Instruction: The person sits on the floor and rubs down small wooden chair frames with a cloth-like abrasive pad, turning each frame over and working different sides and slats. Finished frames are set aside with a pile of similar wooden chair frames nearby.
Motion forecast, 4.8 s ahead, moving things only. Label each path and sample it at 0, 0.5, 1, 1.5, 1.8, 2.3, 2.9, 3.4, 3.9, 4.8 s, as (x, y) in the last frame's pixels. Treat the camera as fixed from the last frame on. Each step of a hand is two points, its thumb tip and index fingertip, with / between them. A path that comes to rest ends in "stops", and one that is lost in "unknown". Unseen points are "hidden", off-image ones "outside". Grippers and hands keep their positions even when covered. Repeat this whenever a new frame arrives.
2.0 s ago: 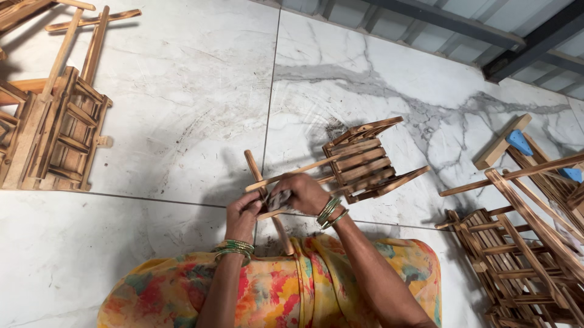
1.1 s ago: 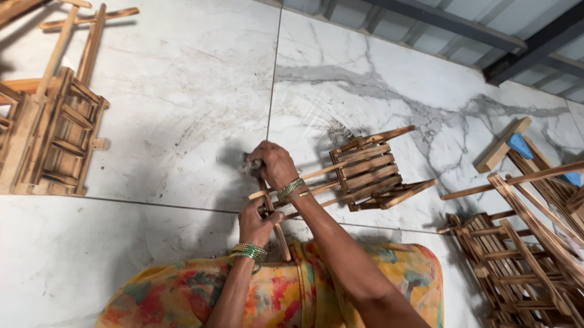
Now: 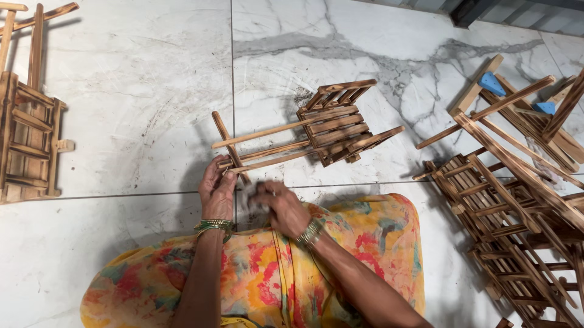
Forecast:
grey cloth-like abrasive pad: (256, 202) (257, 176) (270, 229) (229, 169) (228, 168) (242, 165) (288, 175) (285, 196) (290, 193) (289, 222)
left hand: (232, 172)/(224, 156) (238, 174)/(229, 155) (234, 172)/(224, 155) (236, 174)/(228, 157) (240, 175)/(233, 157) (237, 174)/(227, 157) (223, 182)/(208, 175) (272, 197)/(270, 197) (273, 187)/(274, 190) (272, 219)/(268, 211)
right hand: (267, 208)/(253, 202) (262, 163)/(255, 156) (272, 226)/(260, 220) (236, 162)/(220, 162) (237, 159)/(230, 152) (264, 165)/(250, 157) (303, 175)/(300, 172) (301, 186)/(295, 191) (338, 192)/(333, 181) (290, 232)/(297, 214)

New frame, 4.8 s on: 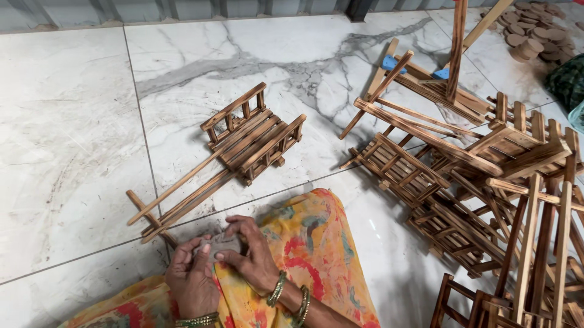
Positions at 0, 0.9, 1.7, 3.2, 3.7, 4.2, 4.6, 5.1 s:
small slatted wooden cart frame with long poles: (246, 144) (244, 145) (230, 157) (202, 154) (206, 154) (229, 145) (221, 151) (180, 167)
grey cloth-like abrasive pad: (222, 246) (238, 194) (277, 186) (252, 183) (242, 184) (245, 186) (248, 187) (178, 254)
left hand: (206, 248)/(201, 241) (182, 241)/(176, 246) (246, 179)/(234, 175) (198, 168)/(187, 179) (189, 173)/(179, 178) (180, 181)/(167, 173) (119, 193)/(126, 180) (131, 202)/(147, 188)
right hand: (220, 256)/(225, 236) (254, 201)/(242, 196) (280, 183)/(285, 181) (241, 187)/(241, 183) (253, 182)/(250, 177) (269, 153)/(269, 145) (224, 180)/(238, 165) (177, 240)/(184, 214)

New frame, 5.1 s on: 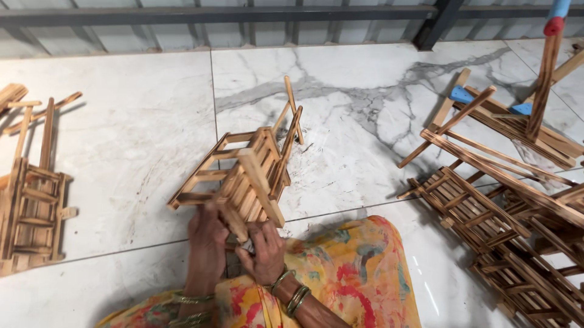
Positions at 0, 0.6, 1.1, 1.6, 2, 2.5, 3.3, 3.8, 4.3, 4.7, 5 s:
small slatted wooden cart frame with long poles: (248, 178) (232, 184) (232, 184) (230, 184) (234, 181) (229, 190) (222, 207) (211, 211) (218, 212) (224, 210) (228, 207)
grey cloth-like abrasive pad: (237, 258) (230, 195) (253, 234) (244, 223) (207, 204) (274, 204) (271, 205) (320, 145) (304, 168) (256, 186) (249, 199)
left hand: (208, 204)/(220, 193) (194, 203)/(205, 196) (191, 198)/(204, 195) (192, 205)/(203, 199) (196, 207)/(204, 199) (209, 206)/(209, 200) (185, 231)/(187, 228) (171, 238)/(176, 235) (183, 236)/(184, 232) (193, 232)/(193, 224) (199, 230)/(198, 223)
right hand: (238, 245)/(248, 222) (246, 202)/(243, 184) (268, 237)/(250, 217) (258, 235)/(243, 220) (230, 216)/(218, 201) (277, 219)/(274, 205) (297, 207)/(272, 205) (328, 153)/(324, 138) (310, 178)/(311, 164) (261, 204)/(254, 191) (249, 213)/(248, 201)

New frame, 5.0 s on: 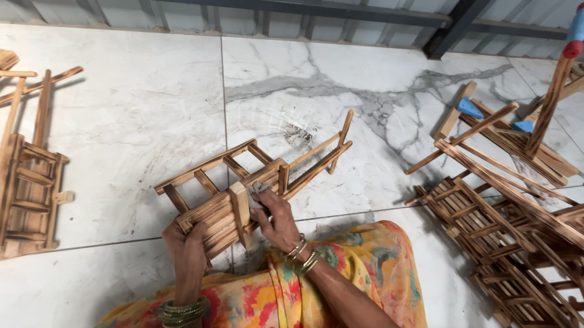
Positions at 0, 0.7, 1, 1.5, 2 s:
grey cloth-like abrasive pad: (259, 196) (302, 191) (273, 214) (275, 218) (280, 203)
left hand: (204, 224)/(204, 216) (199, 221)/(201, 215) (198, 217)/(199, 211) (193, 220)/(193, 217) (186, 219)/(187, 222)
right hand: (258, 210)/(258, 197) (310, 199)/(310, 191) (270, 223)/(267, 219) (281, 222)/(277, 209) (280, 218)/(276, 208)

